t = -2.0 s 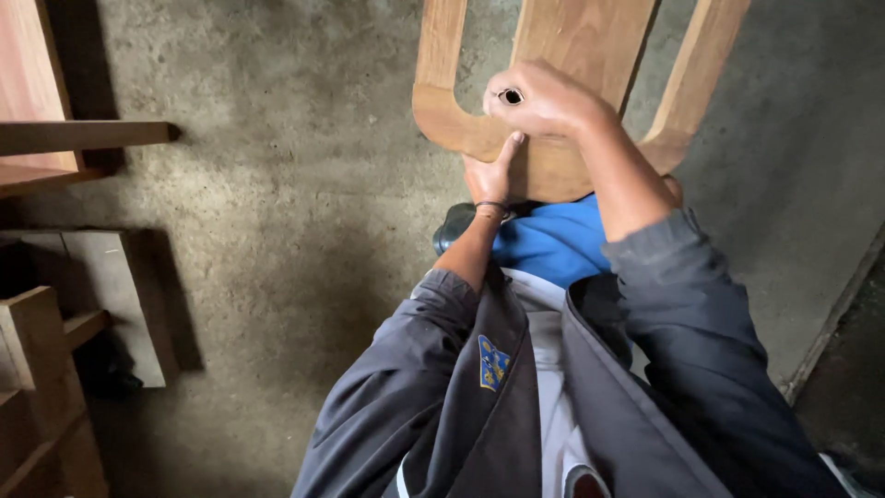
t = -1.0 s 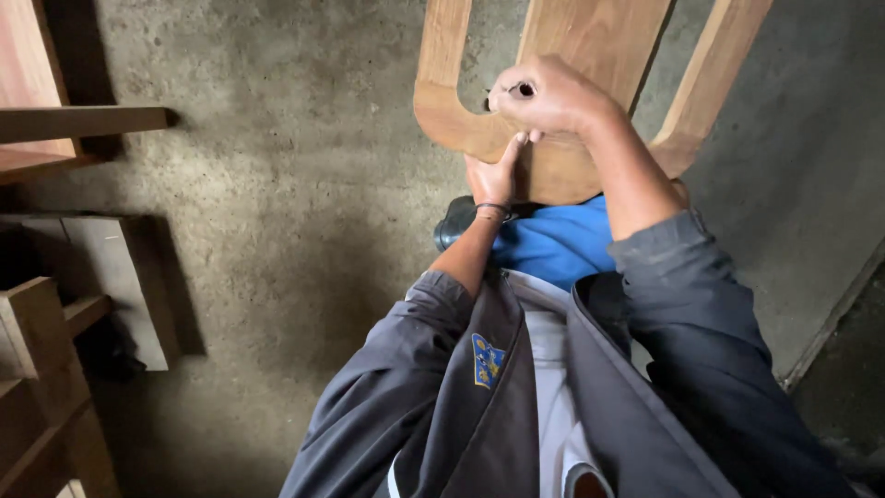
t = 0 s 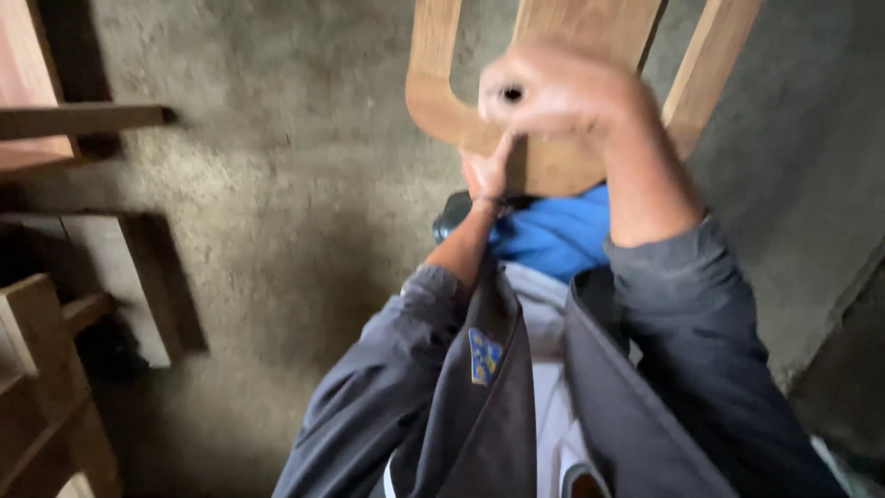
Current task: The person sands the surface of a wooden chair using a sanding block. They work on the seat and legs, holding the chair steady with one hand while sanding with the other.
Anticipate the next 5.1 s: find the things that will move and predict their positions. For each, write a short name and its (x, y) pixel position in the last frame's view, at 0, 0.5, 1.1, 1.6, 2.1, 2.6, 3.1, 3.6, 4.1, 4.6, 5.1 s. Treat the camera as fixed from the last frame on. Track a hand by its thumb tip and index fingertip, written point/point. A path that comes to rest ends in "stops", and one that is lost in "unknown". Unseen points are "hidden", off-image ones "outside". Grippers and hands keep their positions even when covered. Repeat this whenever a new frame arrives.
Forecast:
rolled brown sandpaper tube: (509, 94) (503, 86) (512, 100) (519, 77) (509, 96) (497, 96) (485, 110) (535, 71) (636, 111) (646, 126) (661, 143)
left hand: (514, 133)/(475, 132) (518, 128)/(490, 122) (516, 131)/(478, 132) (516, 129)/(478, 130) (512, 135)/(474, 131) (512, 138)/(473, 133) (504, 142)/(476, 139) (481, 156)/(456, 172) (519, 125)/(497, 110) (533, 111)/(513, 114) (492, 137)/(460, 114)
right hand: (499, 112)/(512, 123) (506, 96)/(495, 118) (501, 99)/(496, 117) (492, 85)/(523, 100) (483, 93)/(501, 110) (477, 99)/(476, 114) (453, 101)/(464, 119) (520, 56)/(511, 72) (633, 93)/(617, 98) (650, 108)/(632, 113) (665, 128)/(646, 128)

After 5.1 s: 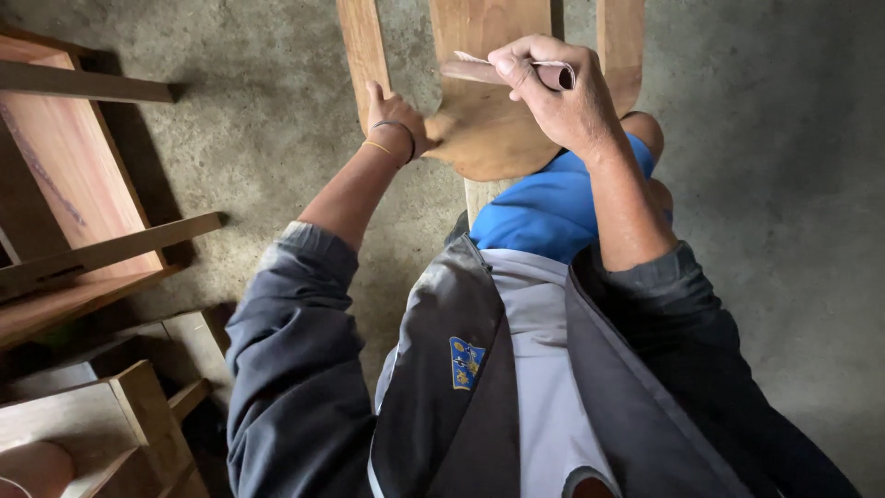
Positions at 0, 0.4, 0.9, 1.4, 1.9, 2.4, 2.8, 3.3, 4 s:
rolled brown sandpaper tube: (507, 73) (516, 79) (519, 80) (511, 60) (495, 70) (494, 75) (517, 67) (527, 28) outside
left hand: (441, 137)/(412, 129) (446, 151)/(413, 117) (454, 149)/(421, 114) (432, 108)/(442, 111) (426, 125)/(439, 120) (428, 132)/(438, 115) (427, 110)/(429, 111) (444, 110)/(432, 131) (428, 100)/(410, 67)
right hand: (499, 59)/(493, 67) (507, 64)/(502, 75) (510, 67)/(507, 79) (509, 46)/(498, 52) (492, 53)/(482, 59) (487, 59)/(481, 68) (513, 50)/(503, 55) (532, 12)/(523, 13) outside

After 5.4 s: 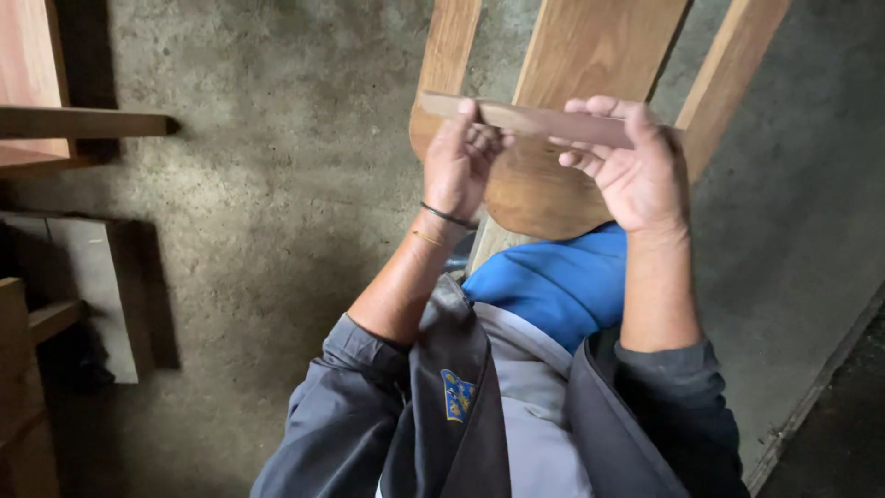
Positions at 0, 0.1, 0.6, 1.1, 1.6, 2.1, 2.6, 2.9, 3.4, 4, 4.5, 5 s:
rolled brown sandpaper tube: (548, 122) (542, 114) (466, 49) (495, 36) (537, 111) (599, 103) (500, 129) (525, 105) (484, 107) (496, 178) (503, 240) (508, 200)
left hand: (470, 106)/(476, 125) (452, 101)/(468, 105) (395, 148)/(396, 145) (413, 151)/(392, 167) (446, 82)/(470, 102) (477, 121)/(484, 136) (426, 93)/(419, 111) (427, 94)/(394, 84) (389, 43)/(422, 74) (458, 67)/(455, 130) (476, 107)/(476, 166) (447, 99)/(487, 127)
right hand: (638, 107)/(594, 109) (620, 107)/(595, 104) (575, 50)/(548, 62) (587, 52)/(566, 74) (602, 96)/(600, 123) (609, 98)/(600, 93) (466, 129)/(494, 143) (504, 88)/(499, 105) (571, 181)/(639, 92) (517, 233)/(521, 195) (516, 309)/(530, 318) (528, 256)/(539, 285)

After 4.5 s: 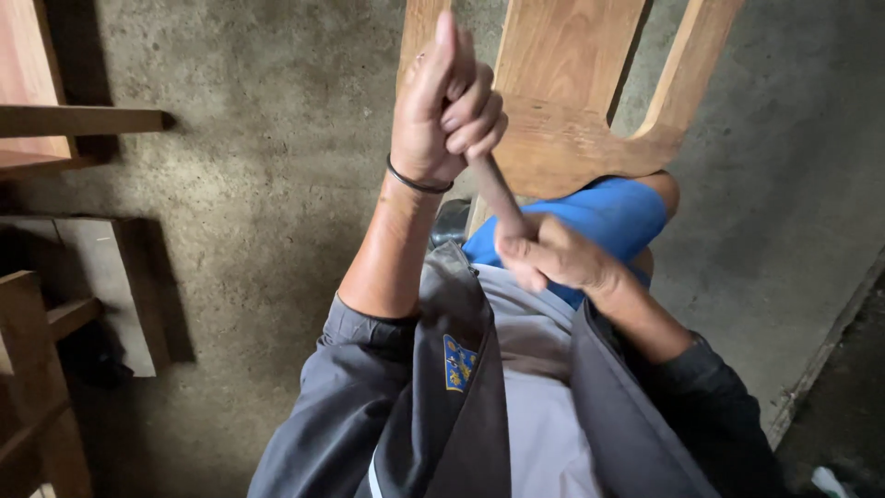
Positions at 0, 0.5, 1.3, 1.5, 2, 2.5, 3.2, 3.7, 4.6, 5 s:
rolled brown sandpaper tube: (484, 169) (488, 131) (478, 159) (475, 173) (466, 174) (466, 188) (514, 141) (507, 94) (487, 75) (497, 69)
left hand: (444, 23)/(451, 88) (417, 20)/(459, 51) (418, 49)/(454, 111) (423, 64)/(449, 129) (426, 66)/(432, 133) (403, 59)/(420, 124) (367, 64)/(397, 110) (401, 60)/(393, 79) (397, 61)/(405, 84) (402, 57)/(410, 82)
right hand: (503, 242)/(519, 254) (513, 193)/(527, 224) (495, 201)/(506, 196) (500, 202)/(497, 237) (494, 203)/(497, 244) (492, 216)/(467, 195) (532, 145)/(518, 129) (491, 97)/(486, 93) (465, 83)/(458, 86) (477, 85)/(460, 82)

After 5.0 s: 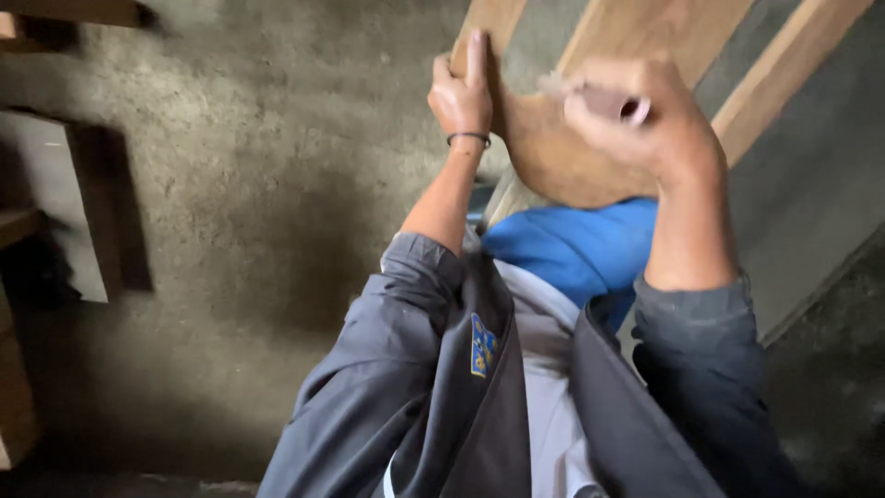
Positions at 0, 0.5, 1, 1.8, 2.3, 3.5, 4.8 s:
rolled brown sandpaper tube: (597, 100) (570, 109) (577, 104) (571, 117) (552, 111) (549, 74) (564, 61)
left hand: (474, 47)/(467, 70) (477, 47)/(467, 72) (479, 49)/(468, 74) (481, 49)/(469, 73) (481, 50)/(468, 74) (447, 60)/(459, 59) (454, 55)/(464, 57)
right hand: (570, 112)/(550, 102) (564, 105)/(553, 111) (561, 105)/(555, 112) (550, 110)/(543, 121) (535, 103)/(532, 117) (517, 74)/(520, 86) (540, 58)/(531, 74)

